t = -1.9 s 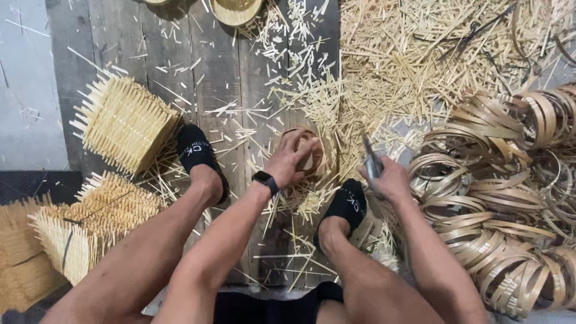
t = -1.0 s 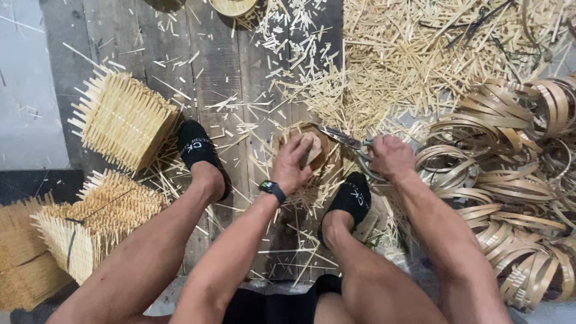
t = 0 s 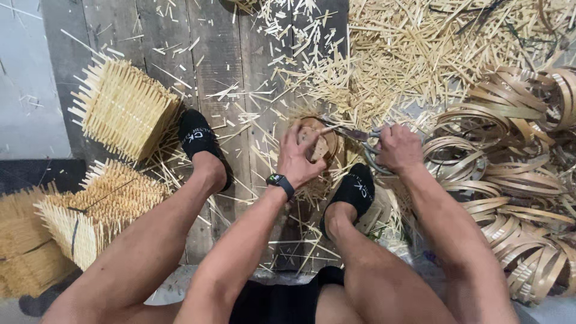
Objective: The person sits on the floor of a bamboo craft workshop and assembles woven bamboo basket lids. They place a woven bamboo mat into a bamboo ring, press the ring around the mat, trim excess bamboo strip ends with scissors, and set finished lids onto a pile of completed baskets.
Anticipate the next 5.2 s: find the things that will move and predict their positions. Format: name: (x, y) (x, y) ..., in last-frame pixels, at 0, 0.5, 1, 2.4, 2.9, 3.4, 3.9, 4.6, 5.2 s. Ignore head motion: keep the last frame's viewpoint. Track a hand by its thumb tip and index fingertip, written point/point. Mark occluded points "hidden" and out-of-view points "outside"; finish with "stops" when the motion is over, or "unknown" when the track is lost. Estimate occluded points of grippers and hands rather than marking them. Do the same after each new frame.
metal scissors: (360, 137) (356, 134) (349, 133) (348, 137) (389, 112) stops
round woven bamboo lid: (312, 144) (310, 144) (312, 144) (311, 148) (319, 154) (322, 168) (322, 170) (318, 155) (317, 146)
small rectangular block: (315, 146) (312, 144) (313, 143) (314, 148) (316, 158) (321, 174) (323, 170) (318, 152) (328, 158)
left hand: (321, 162)/(318, 132) (310, 166)/(323, 140) (309, 157)/(302, 127) (308, 172)/(328, 152) (313, 141)/(300, 127) (316, 155)/(315, 144) (314, 148)/(312, 143) (301, 158)/(302, 163) (306, 155)/(302, 147)
right hand: (376, 142)/(384, 133) (367, 145)/(383, 133) (364, 148)/(378, 134) (362, 149)/(375, 136) (381, 143)/(408, 128) (334, 154)/(336, 148) (337, 152)/(339, 147) (339, 158)/(340, 163) (343, 151)/(339, 153)

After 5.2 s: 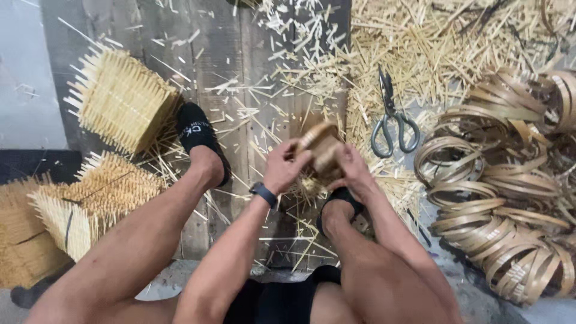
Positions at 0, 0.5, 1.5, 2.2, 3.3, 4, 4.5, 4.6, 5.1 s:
round woven bamboo lid: (317, 144) (295, 136) hidden hidden hidden hidden hidden hidden hidden
small rectangular block: (327, 156) (339, 157) hidden hidden hidden hidden hidden hidden hidden
round wooden base: hidden (322, 143) (301, 124) (301, 124) hidden hidden hidden hidden hidden
square woven bamboo mat: hidden hidden hidden (99, 44) (295, 132) stops
square woven bamboo mat: hidden hidden hidden (125, 61) (181, 70) stops
thin bamboo ring: hidden hidden hidden hidden hidden hidden (515, 188) (439, 184) (377, 180)
left hand: (305, 153)/(301, 144) (287, 107)/(290, 113) (263, 110)/(251, 90) (159, 71)/(160, 71) (273, 138)/(269, 133) (221, 124)/(214, 115) (363, 151)/(361, 134) (373, 140)/(388, 138) (319, 118)/(353, 136)
right hand: (342, 150)/(338, 152) (342, 146)/(329, 142) (326, 137)/(326, 128) (338, 131)/(329, 134) (327, 128)/(340, 116) (528, 245)/(534, 235) (567, 183)/(559, 190) (522, 160)/(504, 165) (368, 143)/(373, 130)

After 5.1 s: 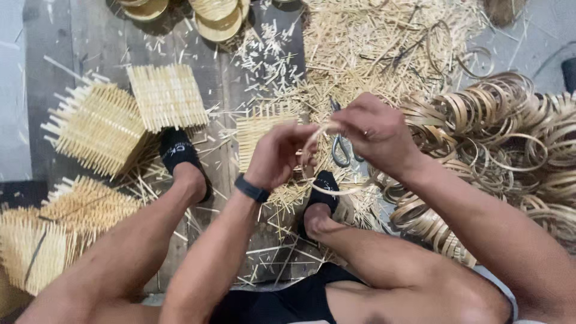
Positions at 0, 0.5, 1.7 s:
thin bamboo ring: (337, 158) (324, 164) (277, 135)
left hand: (292, 119)/(316, 133) (278, 98)/(286, 138) (253, 107)/(254, 118)
right hand: (328, 131)/(330, 121) (293, 124)/(298, 120) (308, 123)/(303, 128)

